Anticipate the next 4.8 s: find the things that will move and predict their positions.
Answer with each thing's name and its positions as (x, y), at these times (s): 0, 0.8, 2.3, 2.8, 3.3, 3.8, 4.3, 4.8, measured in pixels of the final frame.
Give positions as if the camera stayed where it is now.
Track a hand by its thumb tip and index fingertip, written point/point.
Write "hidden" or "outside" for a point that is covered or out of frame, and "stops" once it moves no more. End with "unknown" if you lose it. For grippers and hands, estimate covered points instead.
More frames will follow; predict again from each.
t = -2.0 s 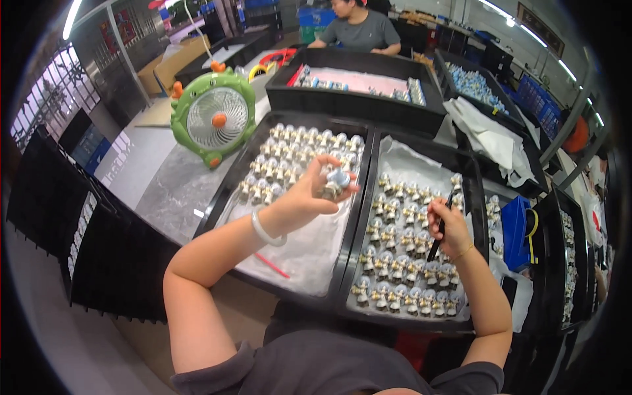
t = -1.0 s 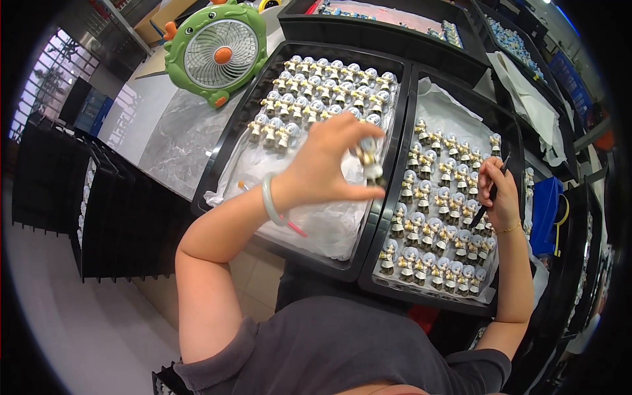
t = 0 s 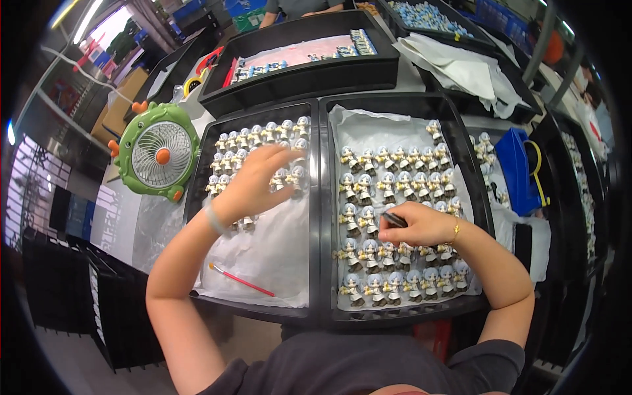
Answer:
black pen: (395, 220) (397, 235) (417, 227) (406, 239) (392, 231) (398, 235) (433, 196) (395, 238)
white-haired figurine: (434, 130) (430, 120) (261, 205) (262, 212) (262, 217) (262, 222) hidden hidden
white-haired figurine: (349, 158) (349, 158) (349, 158) (349, 158) (350, 147) (351, 135) (274, 169) (280, 190)
left hand: (293, 190)/(304, 158) (427, 116)/(428, 106) (264, 224)/(263, 188) (263, 227)/(271, 193) (354, 152)/(353, 147) (348, 134)/(356, 121) (277, 204)/(278, 140) (284, 210)/(275, 166)
right hand: (381, 239)/(387, 239) (387, 266)/(400, 262) (404, 258)/(409, 255) (393, 265)/(402, 262) (383, 254)/(396, 252) (387, 258)/(396, 255) (416, 180)/(417, 152) (383, 252)/(377, 239)

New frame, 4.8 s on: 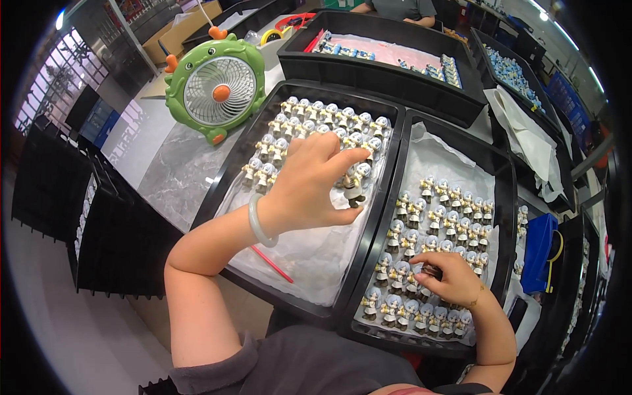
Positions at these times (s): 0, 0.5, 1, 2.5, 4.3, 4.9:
black pen: (433, 271) (433, 266) (422, 272) (422, 273) (421, 284) (415, 272)
red paintbrush: (269, 262) (269, 262) (269, 262) (269, 262) (269, 259) (449, 154)
white-haired figurine: (354, 184) (334, 187) (330, 203) hidden (329, 202) (329, 202)
white-haired figurine: (428, 188) (428, 188) (428, 188) (392, 204) (350, 207) (350, 207)
left hand: (350, 206)/(365, 159) (329, 205)/(343, 174) (318, 214)/(341, 188) (371, 237)/(401, 166) (262, 250)/(263, 250) (452, 159)/(451, 152)
right hand: (418, 280)/(415, 265) (419, 275)/(417, 262) (410, 282)/(409, 270) (414, 282)/(418, 274) (413, 292)/(417, 281) (409, 283)/(415, 276)

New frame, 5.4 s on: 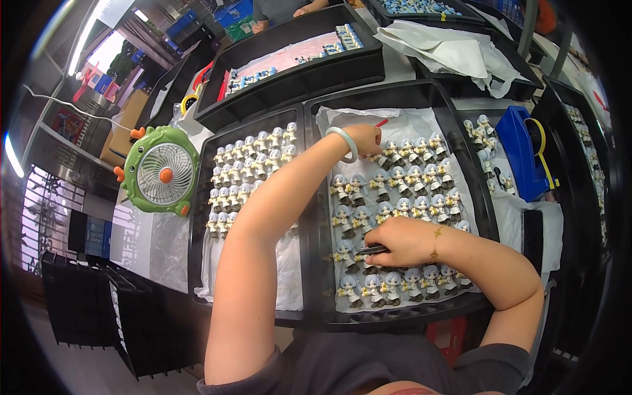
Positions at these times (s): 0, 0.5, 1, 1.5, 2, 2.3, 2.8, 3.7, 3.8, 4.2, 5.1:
black pen: (373, 250) (386, 238) (389, 237) (393, 235) (396, 235) (394, 240) (384, 254) (377, 247) (378, 248) (383, 251) (392, 247)
white-haired figurine: (379, 156) (302, 171) (266, 223) (275, 224) (197, 222) (210, 256) (209, 250) stops
white-haired figurine: (393, 153) (393, 153) (393, 153) (393, 153) (393, 153) (393, 153) (393, 153) (380, 128) (351, 131) (269, 217) (220, 201)
left hand: (377, 157)/(375, 150) (298, 186)/(314, 143) (273, 255)/(263, 196) (286, 242)/(271, 206) (206, 236)/(193, 206) (209, 266)/(211, 241) (213, 253)/(213, 225) (370, 118)/(371, 115) (343, 122)/(351, 115) (274, 247)/(279, 184) (245, 225)/(226, 183)
right hand: (369, 264)/(376, 251) (380, 254)/(384, 241) (380, 252)/(387, 242) (386, 250)/(386, 238) (387, 249)/(388, 238) (388, 253)/(386, 242) (378, 263)/(382, 251) (371, 262)/(383, 249) (373, 262)/(383, 250) (378, 265)/(390, 253) (385, 262)/(394, 251)

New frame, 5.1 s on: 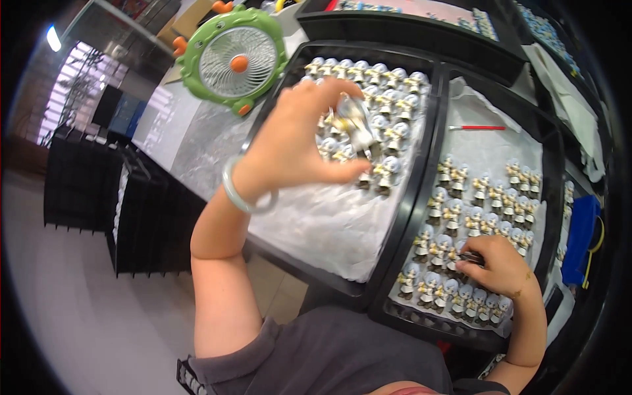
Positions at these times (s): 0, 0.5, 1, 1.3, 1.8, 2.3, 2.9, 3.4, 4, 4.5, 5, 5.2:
black pen: (472, 259) (471, 264) (458, 265) (446, 258) (447, 249) (457, 258) (469, 258) (472, 258) (448, 268) (449, 260) (449, 261) (457, 263)
white-haired figurine: (353, 124) (273, 176) (285, 169) hidden hidden hidden (281, 173) stops
white-haired figurine: (513, 172) (513, 172) (513, 172) (513, 172) (503, 146) (419, 173) (390, 184) (294, 171) (299, 181) (315, 187) stops
white-haired figurine: (524, 177) (524, 177) (524, 177) (524, 177) (524, 177) (524, 177) (524, 177) (524, 177) (524, 177) (522, 177) (504, 142) (449, 161)
left hand: (354, 166)/(353, 102) (265, 193)/(280, 159) (286, 181)/(309, 146) (483, 173)/(493, 169) (504, 148)/(498, 132) (397, 212)/(435, 138) (378, 210)/(401, 159) (287, 187)/(302, 146) (295, 192)/(321, 151) (520, 174)/(518, 160) (503, 132)/(507, 121) (429, 198)/(455, 128)
right hand: (460, 271)/(469, 262) (461, 273)/(469, 264) (451, 275)/(461, 267) (441, 271)/(450, 260) (444, 266)/(450, 255) (451, 271)/(460, 263) (457, 268)/(471, 262) (461, 269)/(473, 263) (447, 280)/(459, 270) (445, 281)/(455, 271) (446, 280)/(453, 267) (452, 279)/(461, 269)

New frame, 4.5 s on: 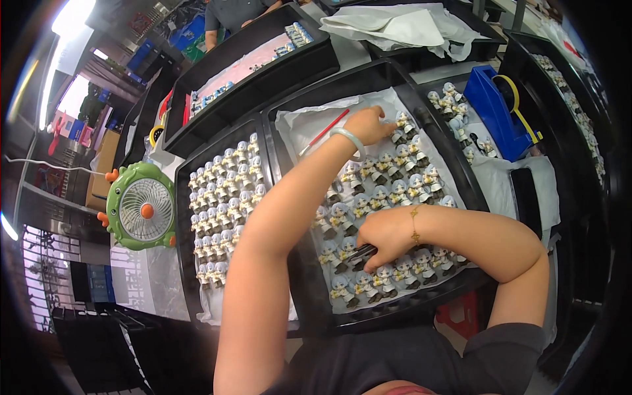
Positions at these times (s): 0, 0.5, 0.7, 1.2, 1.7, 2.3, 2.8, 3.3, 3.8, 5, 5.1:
black pen: (361, 254) (362, 254) (369, 251) (378, 244) (380, 243) (382, 246) (374, 269) (368, 263) (372, 265) (383, 249) (383, 250)
white-haired figurine: (393, 129) (312, 140) (261, 203) (241, 244) (236, 245) (235, 277) (229, 275) (229, 275) (229, 275) hidden hidden
white-haired figurine: (405, 123) (405, 123) (405, 123) (405, 123) (405, 123) (405, 123) (405, 123) (402, 121) (255, 194) (259, 263) (259, 266)
left hand: (388, 130)/(380, 120) (303, 135)/(315, 116) (271, 236)/(261, 172) (256, 269)/(236, 219) (254, 259)/(229, 223) (239, 292)/(233, 263) (311, 196)/(318, 171) (401, 118)/(392, 110) (258, 230)/(263, 160) (256, 264)/(261, 256) (255, 265)/(260, 256)
right hand: (368, 273)/(377, 256) (368, 271)/(374, 254) (371, 267)/(380, 251) (374, 261)/(388, 244) (378, 259)/(391, 242) (379, 262)/(390, 245) (375, 279)/(385, 261) (373, 284)/(382, 262) (373, 281)/(384, 261) (380, 265)/(394, 248) (381, 265)/(394, 248)

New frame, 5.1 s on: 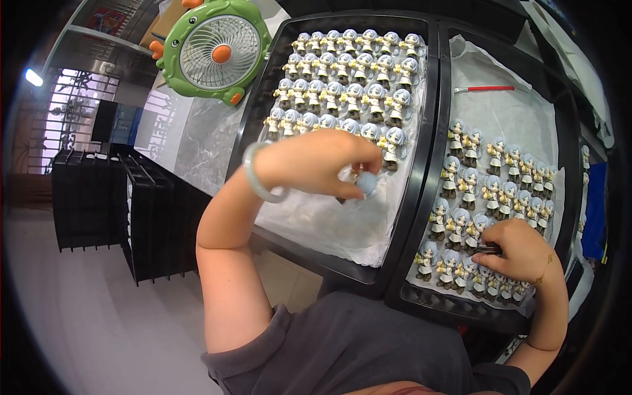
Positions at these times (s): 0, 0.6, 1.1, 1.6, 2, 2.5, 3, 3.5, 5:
black pen: (487, 249) (485, 249) (487, 248) (488, 247) (488, 248) (489, 249) (487, 252) (489, 250) (530, 244)
white-haired figurine: (359, 186) (382, 153) (378, 171) (380, 157) (376, 153) (324, 164) (343, 178) (338, 171) (483, 244)
left hand: (353, 181)/(365, 172) (362, 219)/(406, 110) (377, 212)/(406, 140) (367, 174)/(385, 119) (354, 157)/(391, 122) (321, 188)/(337, 136) (328, 196)/(362, 163) (322, 184)/(356, 161) (451, 260)/(498, 212)
right hand: (478, 262)/(495, 254) (475, 264)/(493, 257) (476, 264)/(493, 254) (478, 263)/(496, 253) (479, 263)/(496, 252) (479, 264)/(497, 254) (478, 265)/(496, 257) (479, 265)/(498, 256) (485, 246)/(495, 231)

